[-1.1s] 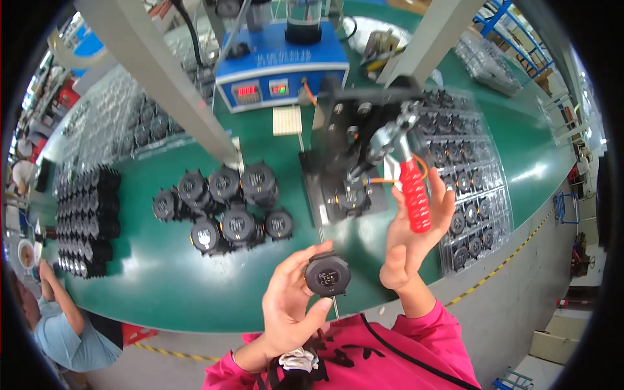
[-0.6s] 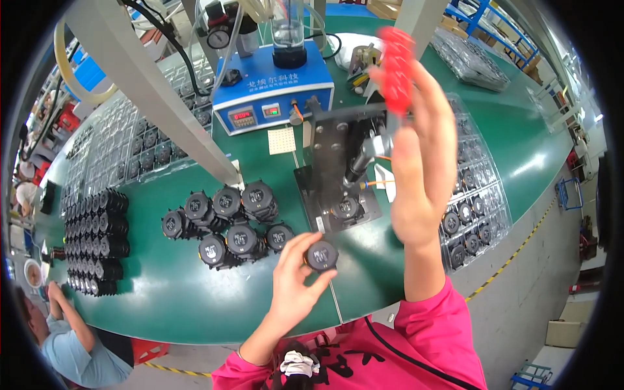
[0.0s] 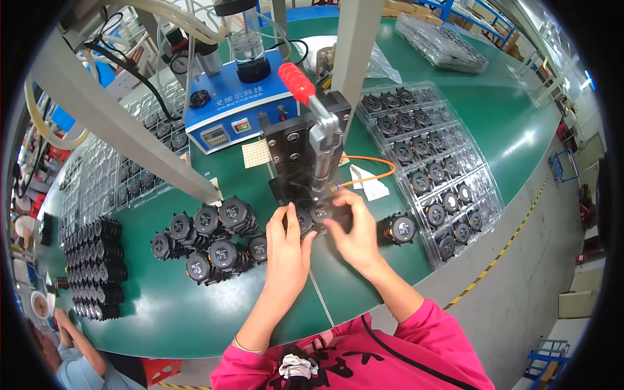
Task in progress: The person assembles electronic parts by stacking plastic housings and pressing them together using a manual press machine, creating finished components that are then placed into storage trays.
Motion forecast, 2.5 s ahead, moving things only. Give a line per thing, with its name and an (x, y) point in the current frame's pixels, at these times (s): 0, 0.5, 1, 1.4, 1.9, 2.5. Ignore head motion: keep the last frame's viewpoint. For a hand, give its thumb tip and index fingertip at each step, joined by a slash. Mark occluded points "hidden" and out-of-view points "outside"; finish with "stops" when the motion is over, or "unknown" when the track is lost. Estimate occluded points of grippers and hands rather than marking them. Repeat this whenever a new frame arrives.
red press lever handle: (296, 83) (296, 83) (289, 77) (342, 210) stops
round black plastic housing: (302, 221) (312, 217) (321, 212) hidden hidden hidden
round black plastic housing: (321, 212) (368, 258) (392, 226) hidden hidden hidden
short stack of black housings with orange tabs: (399, 229) (399, 229) (393, 229) (389, 229) (394, 228) (432, 115)
left hand: (310, 235)/(290, 204) (332, 227)/(318, 197) (320, 101)/(280, 68) (355, 226)/(362, 231) (346, 276)/(360, 272) (344, 275)/(355, 273)
right hand: (322, 223)/(332, 206) (370, 260)/(371, 247) (388, 237)/(394, 207) (383, 246)/(391, 204) (390, 242)/(383, 211) (429, 130)/(431, 104)

